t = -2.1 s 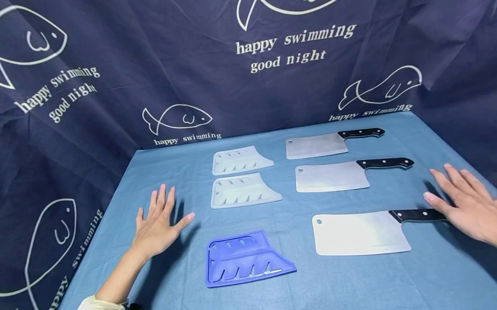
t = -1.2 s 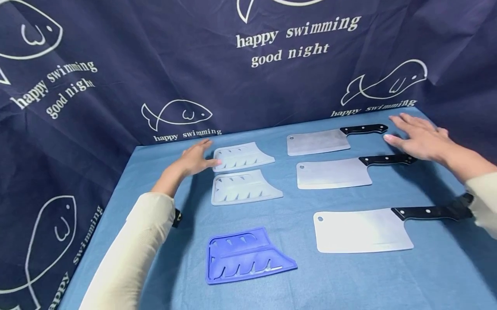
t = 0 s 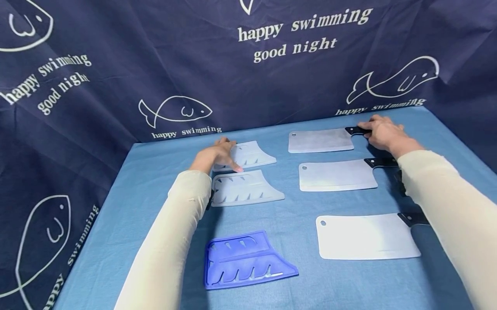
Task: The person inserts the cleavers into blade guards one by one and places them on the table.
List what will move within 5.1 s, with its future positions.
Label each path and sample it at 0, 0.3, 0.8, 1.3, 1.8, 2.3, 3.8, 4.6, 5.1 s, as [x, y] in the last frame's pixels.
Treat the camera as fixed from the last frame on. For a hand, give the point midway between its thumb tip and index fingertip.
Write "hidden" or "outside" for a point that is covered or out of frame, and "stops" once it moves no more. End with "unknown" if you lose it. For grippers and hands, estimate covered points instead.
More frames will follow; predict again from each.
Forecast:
steel cleaver with black handle: [332, 139] [332, 139] [337, 136] [355, 130] [367, 138] [365, 145] [352, 152] [354, 153] [346, 158]
translucent white blade guard: [244, 156] [243, 155] [243, 153] [240, 150] [234, 156] [234, 159] [242, 162] [244, 162] [249, 163]
left hand: [244, 154] [244, 155] [242, 154] [237, 152] [229, 155] [228, 159] [237, 161] [238, 161] [242, 163]
right hand: [370, 129] [372, 130] [382, 125] [412, 116] [439, 124] [436, 133] [421, 136] [424, 138] [413, 142]

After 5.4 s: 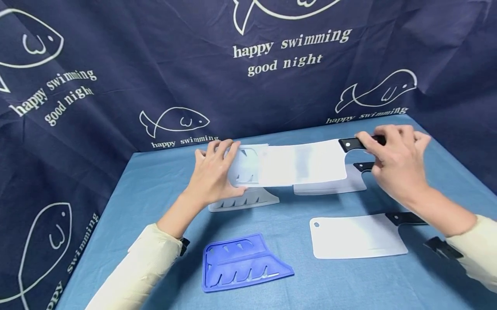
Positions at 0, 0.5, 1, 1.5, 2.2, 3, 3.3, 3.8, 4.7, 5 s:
steel cleaver with black handle: [317, 160] [284, 159] [285, 158] [286, 151] [287, 144] [282, 154] stops
translucent white blade guard: [252, 165] [273, 161] [272, 159] [275, 153] [276, 146] [273, 154] stops
left hand: [247, 166] [267, 160] [268, 159] [269, 154] [274, 148] [272, 155] [272, 155] [274, 154] [238, 183] [237, 189]
right hand: [375, 143] [341, 145] [339, 141] [331, 134] [320, 128] [314, 143] [313, 142] [314, 142] [367, 162] [377, 163]

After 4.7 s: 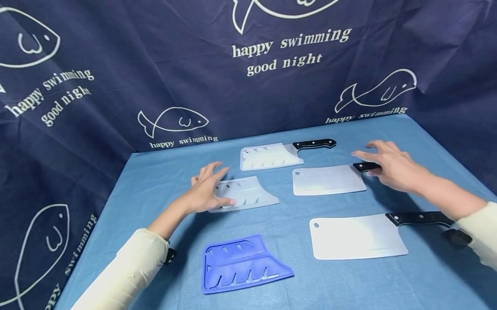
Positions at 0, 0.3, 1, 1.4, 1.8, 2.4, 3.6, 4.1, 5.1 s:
steel cleaver with black handle: [342, 178] [342, 178] [340, 177] [341, 178] [344, 178] [351, 169] [353, 174] [355, 176] [355, 179]
translucent white blade guard: [241, 193] [241, 193] [242, 192] [242, 192] [243, 193] [240, 181] [245, 181] [246, 183] [247, 186]
left hand: [238, 184] [236, 190] [243, 196] [242, 195] [240, 195] [234, 184] [239, 181] stops
right hand: [367, 162] [377, 163] [370, 165] [374, 166] [383, 164] [398, 153] [401, 154] [400, 153] [404, 157]

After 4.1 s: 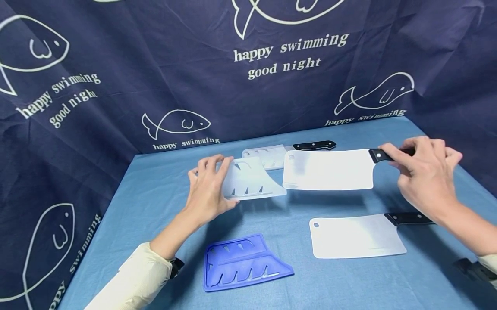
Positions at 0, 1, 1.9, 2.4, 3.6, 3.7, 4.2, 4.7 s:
steel cleaver with black handle: [344, 169] [344, 171] [332, 174] [351, 159] [352, 161] [350, 163] stops
translucent white blade guard: [246, 179] [247, 182] [251, 168] [248, 173] stops
left hand: [241, 181] [242, 183] [249, 172] [241, 177] stops
right hand: [396, 154] [400, 157] [386, 154] [415, 145] [417, 147] [413, 148] stops

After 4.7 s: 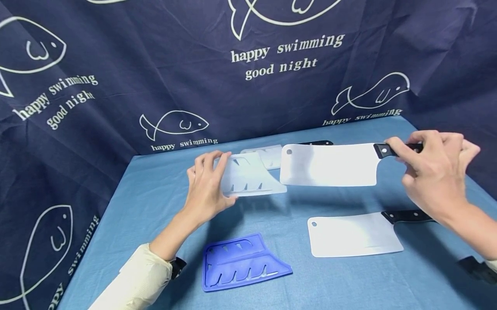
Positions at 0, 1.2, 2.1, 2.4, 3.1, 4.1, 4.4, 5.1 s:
steel cleaver with black handle: [346, 164] [347, 162] [336, 171] [318, 172] [295, 177] [296, 182] [298, 189] [296, 191]
translucent white blade guard: [245, 176] [243, 171] [254, 174] [267, 174] [282, 180] [284, 184] [286, 191] [285, 193]
left hand: [239, 177] [236, 175] [247, 176] [260, 176] [274, 180] [278, 187] [282, 194] [282, 196]
right hand: [408, 150] [411, 150] [391, 157] [372, 158] [341, 161] [330, 164] [329, 174] [327, 179]

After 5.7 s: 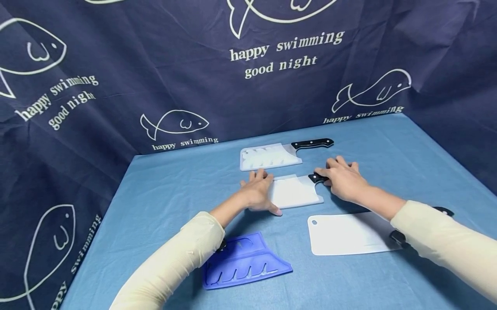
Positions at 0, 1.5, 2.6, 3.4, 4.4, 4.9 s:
steel cleaver with black handle: [370, 232] [370, 232] [370, 231] [364, 216] [363, 204] [359, 204]
blue plastic blade guard: [242, 261] [242, 261] [248, 258] [248, 236] [250, 220] [251, 219]
left hand: [282, 194] [251, 244] [250, 261] [246, 238] [247, 221] [248, 221]
right hand: [326, 176] [399, 199] [401, 213] [411, 202] [413, 190] [410, 191]

